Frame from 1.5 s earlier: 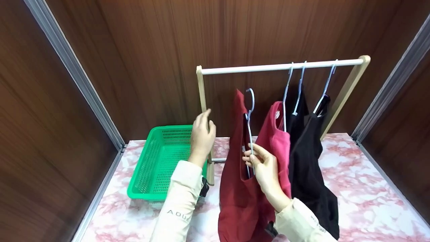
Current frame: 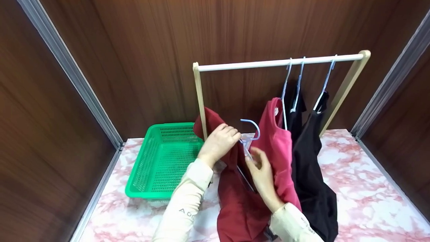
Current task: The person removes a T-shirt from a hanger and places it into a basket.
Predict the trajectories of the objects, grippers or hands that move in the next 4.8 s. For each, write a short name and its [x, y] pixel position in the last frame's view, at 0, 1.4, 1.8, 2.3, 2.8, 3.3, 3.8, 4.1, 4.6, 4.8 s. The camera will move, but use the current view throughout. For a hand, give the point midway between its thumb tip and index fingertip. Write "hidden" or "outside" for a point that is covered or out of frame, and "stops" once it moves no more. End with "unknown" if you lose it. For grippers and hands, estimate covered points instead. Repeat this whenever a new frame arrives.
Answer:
dark red T-shirt: [236, 188] [242, 188] [242, 189] [242, 188] [244, 186] [242, 183] [243, 186] [245, 190] [247, 191] [248, 193]
light blue wire hanger: [245, 149] [255, 160] [254, 160] [254, 160] [259, 160] [260, 161] [258, 153] [257, 149] [253, 148] [252, 146]
left hand: [239, 133] [212, 122] [214, 124] [222, 130] [211, 125] [199, 127] [205, 136] [218, 149] [232, 156] [237, 170]
right hand: [251, 152] [261, 159] [261, 159] [261, 159] [268, 158] [271, 159] [271, 154] [272, 151] [267, 147] [266, 145]

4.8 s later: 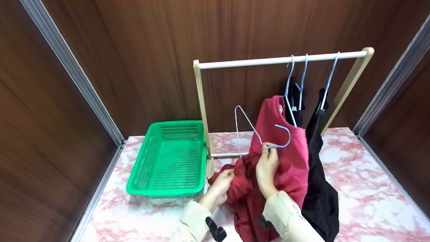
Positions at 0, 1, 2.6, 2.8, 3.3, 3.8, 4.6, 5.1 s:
dark red T-shirt: [249, 191] hidden [240, 193] [239, 192] [237, 194] [236, 196] [228, 183] [202, 161]
light blue wire hanger: [253, 144] [248, 136] [245, 118] [250, 118] [244, 116] [243, 113] [254, 108] [248, 103]
right hand: [267, 144] [261, 135] [254, 128] [257, 127] [250, 127] [250, 120] [261, 106] [253, 103]

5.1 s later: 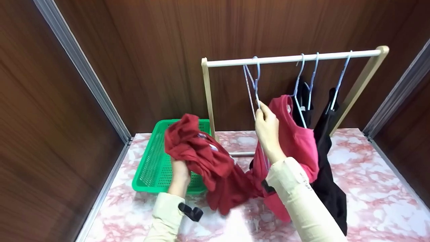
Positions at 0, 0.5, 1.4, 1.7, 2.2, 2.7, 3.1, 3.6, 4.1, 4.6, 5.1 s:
dark red T-shirt: [208, 160] [179, 135] [164, 145] [179, 158] [183, 165] stops
light blue wire hanger: [256, 102] [242, 104] [227, 105] [223, 106] stops
pink T-shirt: [294, 149] [294, 149] [294, 149] [294, 149] [294, 149] [294, 149] [294, 149] [294, 149] [294, 149] [287, 161] [286, 162]
left hand: [186, 142] [161, 123] [146, 136] [169, 150] [183, 160] [184, 162] [173, 159] [156, 160] [146, 166] [143, 170] [143, 170]
right hand: [261, 103] [250, 101] [238, 103] [235, 104] [234, 106] [232, 106] [238, 104] [260, 94] [298, 92] [305, 109] [303, 115]

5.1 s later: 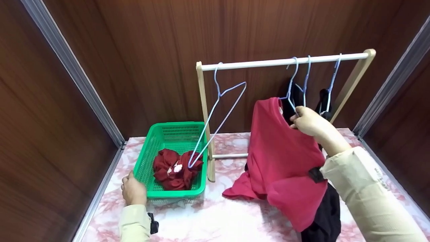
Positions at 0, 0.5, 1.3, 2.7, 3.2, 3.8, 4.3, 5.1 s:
pink T-shirt: [282, 163] [278, 166] [257, 165] [240, 152] [242, 153] [245, 153] [246, 155] [245, 161]
light blue wire hanger: [290, 101] [280, 102] [258, 102] [255, 97] [258, 105] [262, 114] [262, 123] [261, 137]
left hand: [138, 175] [139, 175] [139, 175] [139, 175] [139, 175] [137, 174] [140, 172] [224, 155]
right hand: [296, 117] [283, 113] [262, 113] [260, 113] [262, 120] [265, 128] [265, 136] [265, 149]

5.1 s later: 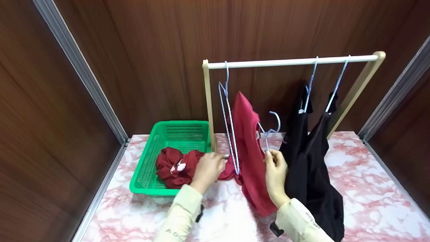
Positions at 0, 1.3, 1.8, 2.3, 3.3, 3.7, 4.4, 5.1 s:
pink T-shirt: [251, 160] [254, 168] [253, 173] [254, 175] [257, 178] stops
light blue wire hanger: [265, 137] [262, 151] [260, 154] [261, 154] [271, 160] [271, 161] [276, 161] [280, 161]
left hand: [228, 155] [255, 134] [247, 138] [246, 137] [229, 133] [231, 132] [225, 133] [220, 133]
right hand: [269, 150] [269, 163] [266, 161] [265, 153] [276, 157] [275, 158] [280, 158] [288, 158]

